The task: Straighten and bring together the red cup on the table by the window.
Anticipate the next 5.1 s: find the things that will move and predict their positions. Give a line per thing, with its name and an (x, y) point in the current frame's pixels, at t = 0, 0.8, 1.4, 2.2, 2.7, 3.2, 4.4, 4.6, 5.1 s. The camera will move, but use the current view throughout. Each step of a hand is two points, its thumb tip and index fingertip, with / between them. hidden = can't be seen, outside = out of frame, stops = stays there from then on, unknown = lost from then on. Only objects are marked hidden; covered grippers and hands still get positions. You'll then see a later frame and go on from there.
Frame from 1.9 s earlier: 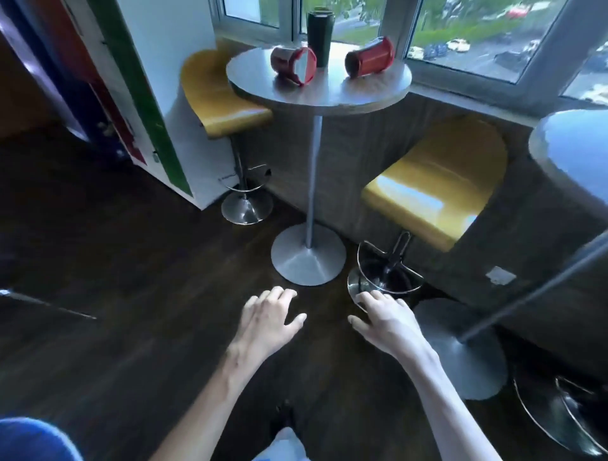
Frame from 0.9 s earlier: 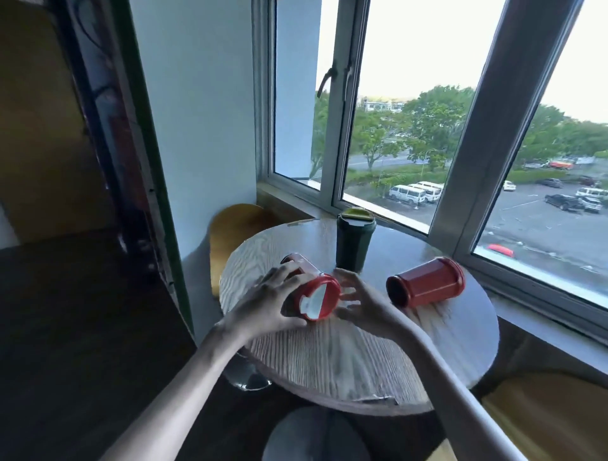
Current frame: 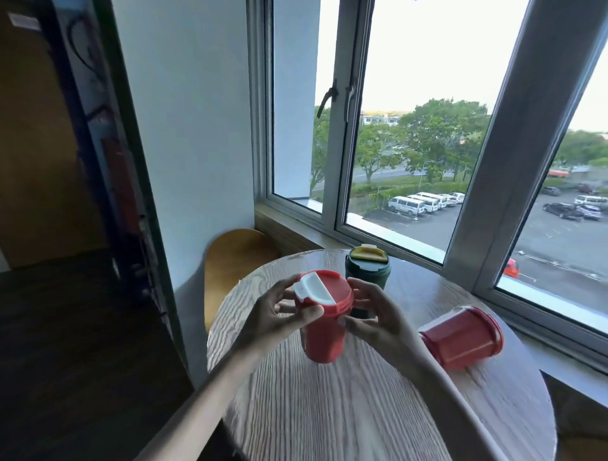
red cup with white flip lid: (323, 316) (320, 325) (321, 325) (321, 325) (321, 325) (321, 325) (323, 327) (323, 327) (346, 317)
red cup with white flip lid: (461, 338) (461, 338) (461, 338) (467, 319) (466, 313) (451, 341) (387, 324) (388, 326) (402, 323)
left hand: (319, 311)/(306, 275) (308, 341)/(303, 307) (410, 398)/(407, 368) (467, 319)/(453, 292) (463, 334)/(444, 287) (439, 364)/(424, 333) (335, 360)/(304, 315) (336, 361)/(306, 314) (354, 346)/(327, 302)
right hand: (339, 320)/(343, 282) (327, 347)/(338, 310) (476, 375)/(484, 351) (490, 324)/(512, 301) (488, 333)/(499, 301) (472, 369)/(477, 331) (371, 349)/(402, 315) (375, 350)/(400, 316) (384, 347)/(418, 313)

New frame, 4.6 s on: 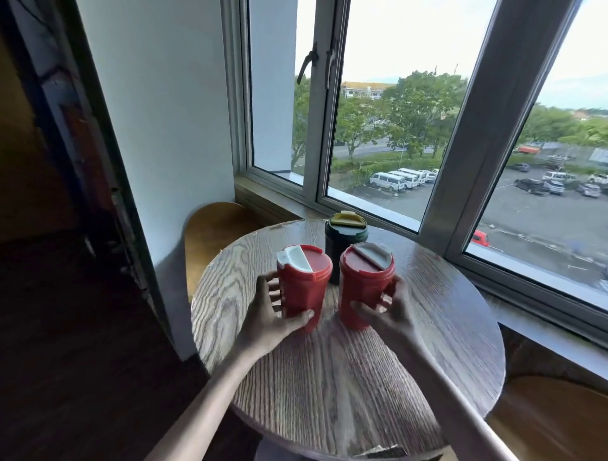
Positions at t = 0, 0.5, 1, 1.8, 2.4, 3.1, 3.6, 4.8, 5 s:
red cup with white flip lid: (304, 287) (326, 278) (322, 277) stops
red cup with white flip lid: (365, 285) (377, 282) (376, 283) stops
left hand: (316, 316)/(287, 275) (333, 304)/(308, 264) (336, 301)/(303, 266) (337, 303)/(303, 268) (336, 304)/(302, 268) (335, 310)/(300, 266) (278, 322)/(275, 284) unknown
right hand: (352, 306)/(376, 275) (361, 303)/(392, 272) (353, 303)/(390, 275) (360, 309)/(385, 278) (356, 306)/(387, 276) (385, 300)/(397, 264) (347, 232)/(343, 195) (345, 248)/(331, 221) (344, 247)/(333, 220)

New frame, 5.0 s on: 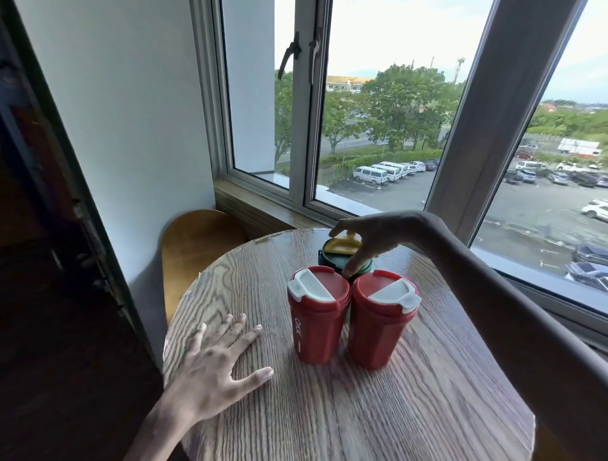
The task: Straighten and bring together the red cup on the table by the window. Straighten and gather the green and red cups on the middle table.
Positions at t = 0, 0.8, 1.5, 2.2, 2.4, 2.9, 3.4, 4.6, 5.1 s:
left hand: (268, 368)/(258, 318) (296, 455)/(267, 379) outside unknown
right hand: (343, 272)/(328, 237) outside/(370, 410) outside unknown

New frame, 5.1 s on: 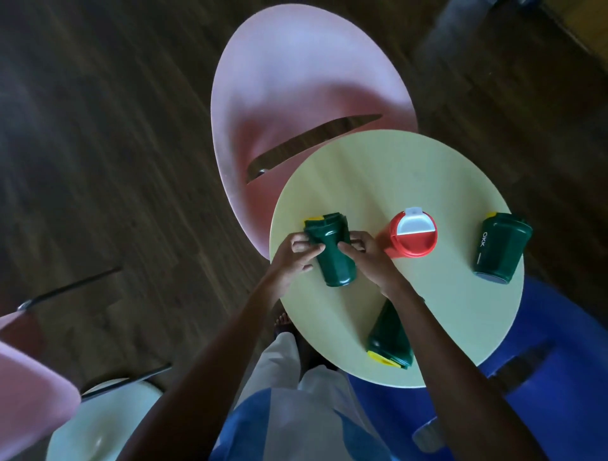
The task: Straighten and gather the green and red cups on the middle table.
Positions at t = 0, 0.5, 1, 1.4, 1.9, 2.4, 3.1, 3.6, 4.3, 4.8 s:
green cup with yellow flip lid: (332, 249) (328, 234) (337, 255) stops
green cup with yellow flip lid: (391, 337) (391, 337) (391, 337) (391, 337) (396, 329) (416, 325) (425, 319) stops
green cup with yellow flip lid: (502, 247) (502, 247) (502, 247) (502, 247) (502, 247) (502, 247) (502, 247) (497, 250) (544, 252) (510, 289)
left hand: (324, 247)/(314, 239) (321, 251)/(309, 220) (328, 279)/(319, 244) (345, 320)/(335, 296) (376, 361)/(386, 335) (410, 341)/(406, 306) (447, 299)/(446, 282) (499, 229)/(473, 227) (544, 251)/(531, 225) (495, 305)/(496, 271)
right hand: (338, 244)/(344, 237) (334, 254)/(346, 224) (343, 283)/(354, 246) (395, 306)/(397, 287) (406, 374)/(418, 351) (438, 347)/(448, 321) (468, 326)/(466, 311) (516, 244)/(513, 245) (556, 259)/(561, 244) (498, 314)/(526, 291)

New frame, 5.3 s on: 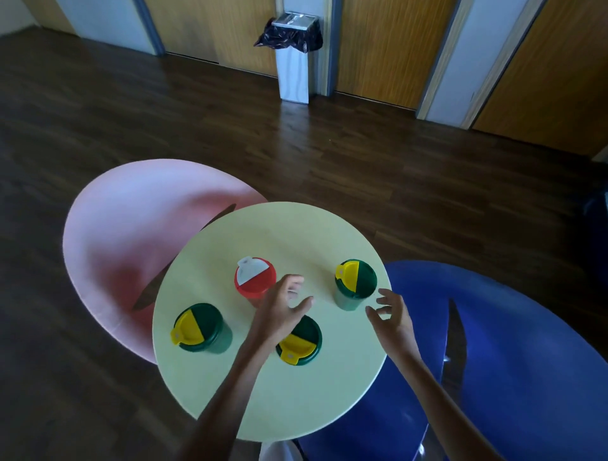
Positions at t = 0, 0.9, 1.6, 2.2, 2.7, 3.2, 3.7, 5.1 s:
green cup with yellow flip lid: (201, 329) (202, 332) (248, 336) (254, 325) stops
green cup with yellow flip lid: (299, 341) (302, 340) (304, 339) (300, 317) stops
green cup with yellow flip lid: (354, 283) (354, 283) (354, 283) (354, 283) (354, 283) (354, 283) (348, 283) (294, 270)
left hand: (313, 300)/(303, 282) (204, 355)/(177, 312) (260, 362)/(230, 329) (266, 349)/(237, 315) (266, 352)/(236, 316) (255, 324)/(219, 299) (269, 294)/(247, 256) (274, 288)/(243, 257)
right hand: (367, 308)/(378, 291) (305, 367)/(293, 314) (291, 365)/(311, 310) (293, 342)/(301, 290) (295, 343)/(308, 289) (325, 297)/(336, 269) (353, 301)/(344, 259) (289, 289)/(297, 244)

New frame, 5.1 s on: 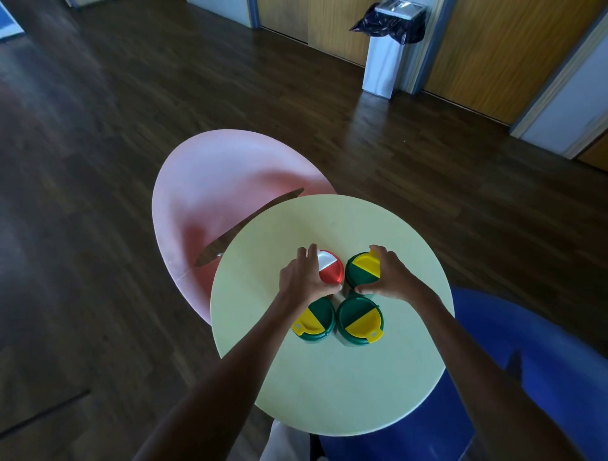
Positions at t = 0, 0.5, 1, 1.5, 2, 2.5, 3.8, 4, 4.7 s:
left hand: (341, 285)/(315, 245) (335, 281)/(309, 243) (336, 287)/(312, 245) (340, 288)/(315, 240) (322, 346)/(295, 296) (321, 343)/(295, 297) (331, 288)/(313, 247) (321, 275)/(300, 245) (320, 345)/(301, 306)
right hand: (355, 290)/(370, 246) (347, 286)/(364, 247) (348, 292)/(361, 253) (349, 282)/(368, 249) (349, 353)/(376, 310) (354, 346)/(375, 309) (354, 293)/(363, 252) (357, 283)/(371, 251) (358, 343)/(374, 310)

